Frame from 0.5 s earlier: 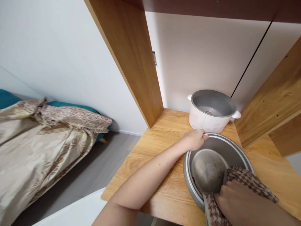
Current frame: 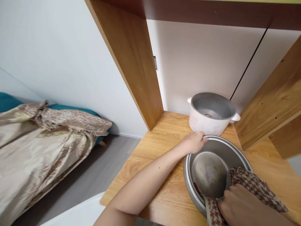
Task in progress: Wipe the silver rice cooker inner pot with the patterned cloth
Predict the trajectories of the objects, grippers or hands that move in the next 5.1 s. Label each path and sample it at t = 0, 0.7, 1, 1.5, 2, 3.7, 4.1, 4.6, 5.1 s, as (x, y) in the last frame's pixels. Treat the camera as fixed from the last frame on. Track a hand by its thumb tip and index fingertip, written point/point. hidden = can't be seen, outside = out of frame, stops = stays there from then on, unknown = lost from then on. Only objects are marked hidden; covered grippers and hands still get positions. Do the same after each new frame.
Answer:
brown houndstooth patterned cloth: (241, 190) (241, 186) (235, 186) (235, 187) hidden hidden (235, 187) (237, 185) (240, 181)
left hand: (208, 138)/(206, 141) (206, 138)/(206, 138) (204, 138)/(208, 134) (204, 138)/(208, 135) (204, 138)/(208, 135) (204, 138)/(208, 135) (204, 138)/(208, 135) (203, 139)/(207, 135) (201, 141)/(208, 134)
right hand: (218, 213)/(223, 218) (223, 209)/(228, 215) (217, 209)/(225, 215) (217, 207)/(222, 211) unknown

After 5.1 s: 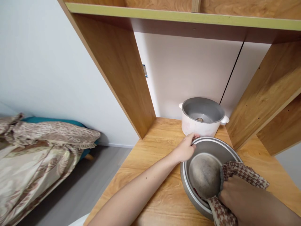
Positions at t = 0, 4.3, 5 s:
right hand: (226, 213)/(232, 216) (208, 211)/(214, 217) (212, 211)/(220, 215)

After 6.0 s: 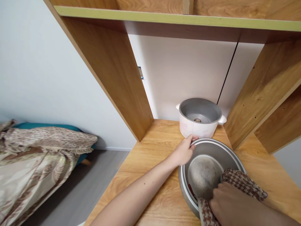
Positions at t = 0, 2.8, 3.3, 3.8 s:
right hand: (212, 215)/(220, 221) (218, 210)/(225, 221) unknown

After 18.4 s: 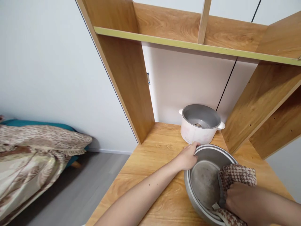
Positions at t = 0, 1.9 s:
brown houndstooth patterned cloth: (234, 185) (239, 191)
right hand: (251, 225)/(240, 221) outside/(227, 225)

